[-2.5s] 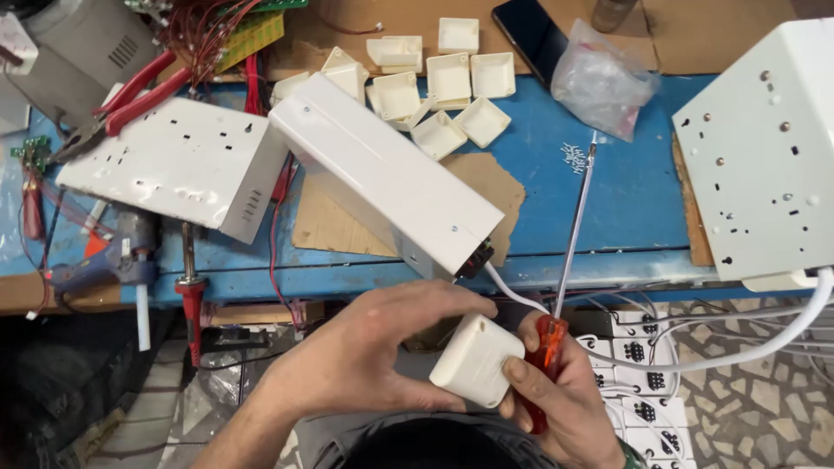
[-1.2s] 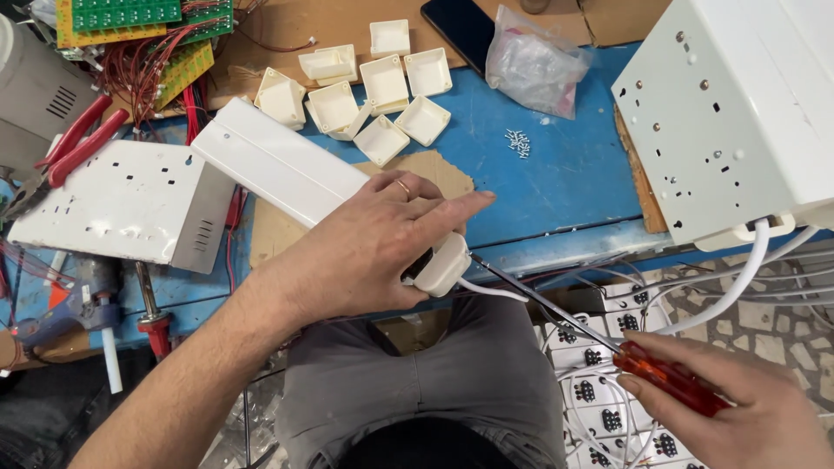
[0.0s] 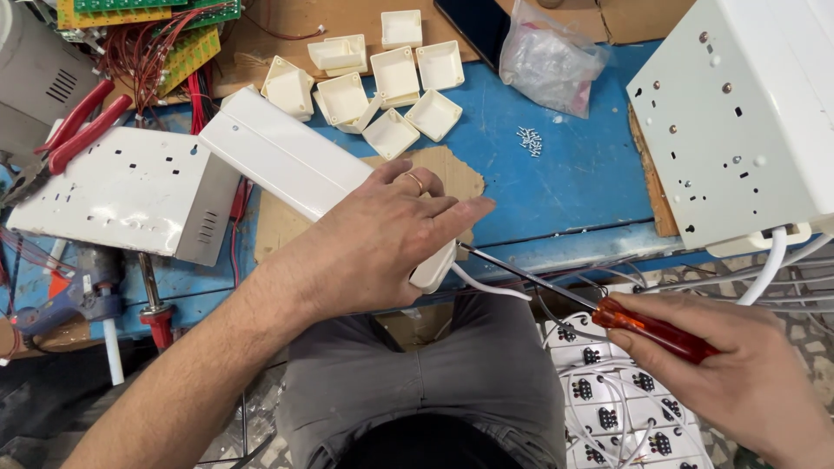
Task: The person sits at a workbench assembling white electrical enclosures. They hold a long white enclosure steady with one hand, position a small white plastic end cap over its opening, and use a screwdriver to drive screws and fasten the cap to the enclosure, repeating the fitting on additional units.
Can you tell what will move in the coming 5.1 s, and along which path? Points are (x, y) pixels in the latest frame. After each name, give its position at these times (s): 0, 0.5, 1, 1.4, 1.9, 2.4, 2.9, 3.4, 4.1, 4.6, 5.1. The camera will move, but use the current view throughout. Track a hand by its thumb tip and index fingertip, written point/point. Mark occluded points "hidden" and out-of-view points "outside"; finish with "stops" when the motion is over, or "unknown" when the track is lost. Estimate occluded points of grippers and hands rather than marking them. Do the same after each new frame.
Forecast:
red-handled screwdriver: (593, 307) (588, 308) (578, 326) (576, 330) (585, 330) (578, 338) (565, 335) (582, 324) (574, 338) (571, 330) (577, 332)
long white enclosure: (319, 181) (330, 190) (332, 190) (332, 200) (336, 201) (338, 207) (330, 208) stops
white plastic end cap: (435, 267) (414, 274) stops
left hand: (408, 281)/(484, 200) (398, 197)/(381, 88) (301, 85)/(264, 74) (293, 93)/(261, 78) (296, 92)/(259, 77) (295, 100)/(259, 80) (287, 107)/(255, 87) (289, 108)/(258, 87) (293, 108)/(263, 83) stops
right hand: (623, 345)/(618, 298) (614, 337)/(618, 305) (602, 357)/(603, 335) (594, 357)/(609, 329) (621, 354)/(617, 360) (601, 361)/(595, 348) (586, 354)/(595, 323) (600, 352)/(617, 317) (591, 356)/(603, 333) (584, 353)/(607, 318) (595, 358)/(608, 326)

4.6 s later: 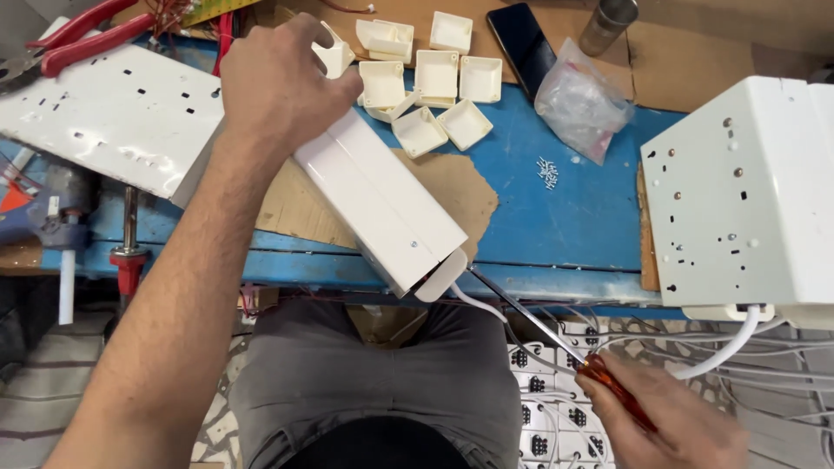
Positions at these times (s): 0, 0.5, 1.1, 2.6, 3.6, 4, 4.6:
red-handled screwdriver: (573, 354) (569, 355) (571, 359) (554, 162) (560, 306) (524, 334) (460, 417)
long white enclosure: (362, 184) (362, 182) (370, 186) (372, 201) (354, 151) stops
small silver screw: hidden hidden hidden hidden (499, 331) (474, 356) (391, 298)
left hand: (348, 76)/(321, 37) (347, 72)/(320, 34) (353, 75)/(324, 40) (368, 98)/(342, 70) (480, 339)/(478, 312) (460, 367)/(468, 349) (370, 293)/(390, 295)
right hand: (584, 377)/(608, 350) (582, 382)/(599, 355) (593, 383)/(596, 370) (558, 180)/(561, 179) (516, 326)/(512, 309) (482, 358)/(483, 342) (477, 455)/(480, 419)

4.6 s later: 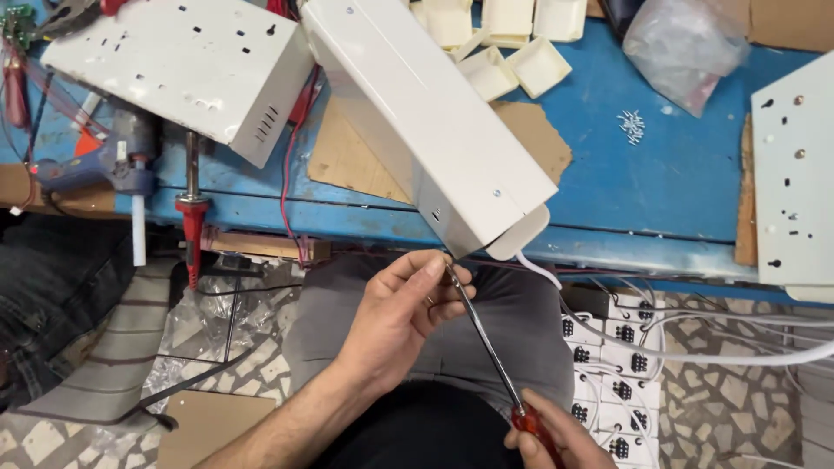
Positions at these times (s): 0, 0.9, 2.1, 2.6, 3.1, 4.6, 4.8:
red-handled screwdriver: (511, 391) (540, 389) (582, 355) (578, 334) (569, 343) (595, 363) (566, 365)
long white enclosure: (427, 120) (427, 120) (427, 120) (427, 120) (427, 120) (451, 137) (452, 134)
white plastic end cap: (519, 233) (519, 233) (512, 218) (501, 212) (505, 212) (517, 238) (517, 238)
left hand: (428, 260)/(448, 263) (438, 270)/(465, 266) (486, 240)/(492, 247) (479, 232)/(478, 236) (475, 238)/(479, 235) (446, 36)/(406, 1) (440, 32)/outside
right hand: (527, 429)/(532, 394) (583, 445)/(589, 419) (593, 386)/(612, 357) (586, 367)/(600, 331) (582, 372)/(599, 348) (600, 389)/(618, 372) (592, 386)/(592, 390)

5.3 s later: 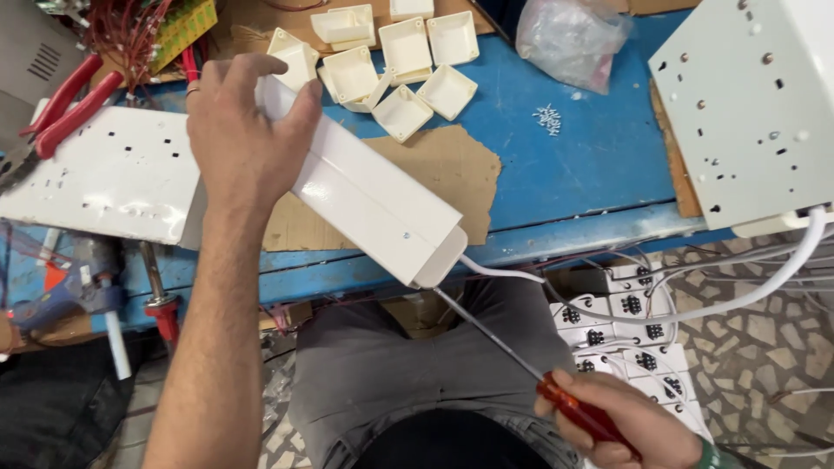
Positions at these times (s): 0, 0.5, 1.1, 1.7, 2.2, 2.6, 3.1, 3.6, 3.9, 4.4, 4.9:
red-handled screwdriver: (532, 371) (527, 374) (537, 351) (522, 378) (516, 380) (521, 381) (522, 379) (520, 376) (515, 385) (524, 376) (557, 372)
right hand: (571, 384)/(559, 396) (558, 385)/(549, 404) (556, 380)/(558, 373) (548, 385)/(538, 388) (545, 387)/(533, 407) (549, 379)/(537, 406) (549, 392)/(541, 408) (534, 407)/(542, 389) (534, 404)/(532, 401) (534, 415)/(541, 394) (574, 408)/(572, 376)

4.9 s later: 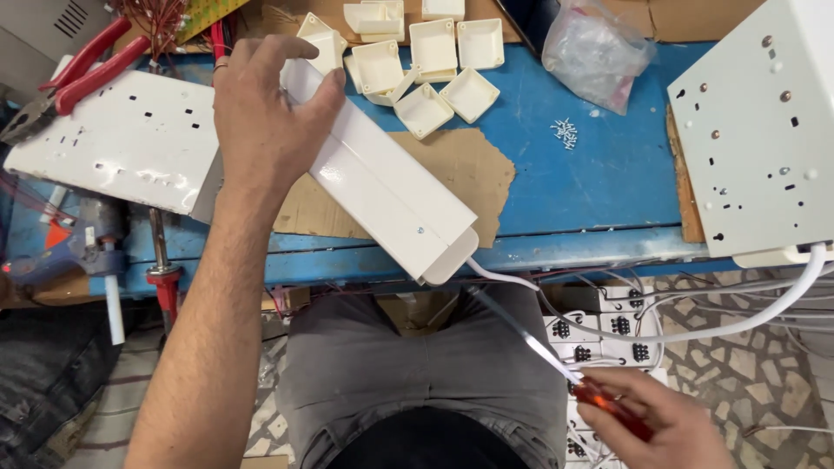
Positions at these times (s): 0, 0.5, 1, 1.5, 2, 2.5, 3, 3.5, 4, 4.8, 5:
red-handled screwdriver: (564, 371) (586, 347) (600, 335) (593, 347) (593, 344) (593, 344) (592, 344) (591, 336) (590, 330) (589, 336) (588, 337)
left hand: (331, 85)/(306, 56) (335, 85)/(311, 55) (337, 85)/(316, 59) (328, 86)/(310, 65) (331, 88)/(312, 66) (325, 86)/(308, 71) (325, 91)/(310, 75) (327, 90)/(312, 69) (319, 95)/(303, 75) stops
right hand: (580, 407)/(579, 376) (604, 388)/(609, 352) (617, 370)/(633, 339) (615, 373)/(616, 357) (618, 381)/(615, 361) (603, 387)/(609, 354) (605, 369)/(611, 349) (608, 361)/(616, 339) (606, 349)/(613, 340) (604, 372)/(612, 347) (609, 364)/(608, 346)

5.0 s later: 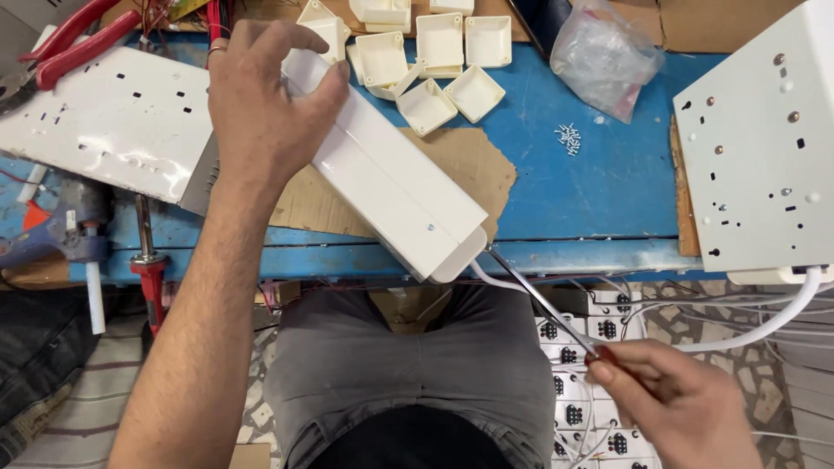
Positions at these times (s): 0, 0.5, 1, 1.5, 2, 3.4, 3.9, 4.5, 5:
red-handled screwdriver: (585, 345) (585, 344) (583, 345) (584, 343) (590, 337) (538, 368) (532, 357) (535, 364) (591, 336)
long white enclosure: (378, 163) (376, 163) (375, 168) (375, 168) (377, 167) (380, 157) (376, 154) (383, 156) (394, 155)
left hand: (330, 80)/(315, 55) (328, 81)/(314, 57) (329, 87)/(312, 64) (328, 87)/(315, 64) (329, 85)/(314, 68) (340, 70)/(324, 47) (334, 68)/(316, 51) (340, 70)/(325, 52) (362, 66)/(348, 46)
right hand: (605, 373)/(604, 355) (610, 358)/(598, 355) (612, 369)/(612, 346) (616, 365)/(606, 341) (605, 373)/(617, 343) (558, 403)/(559, 373) (539, 383)/(557, 358) (555, 391)/(553, 372) (595, 376)/(600, 351)

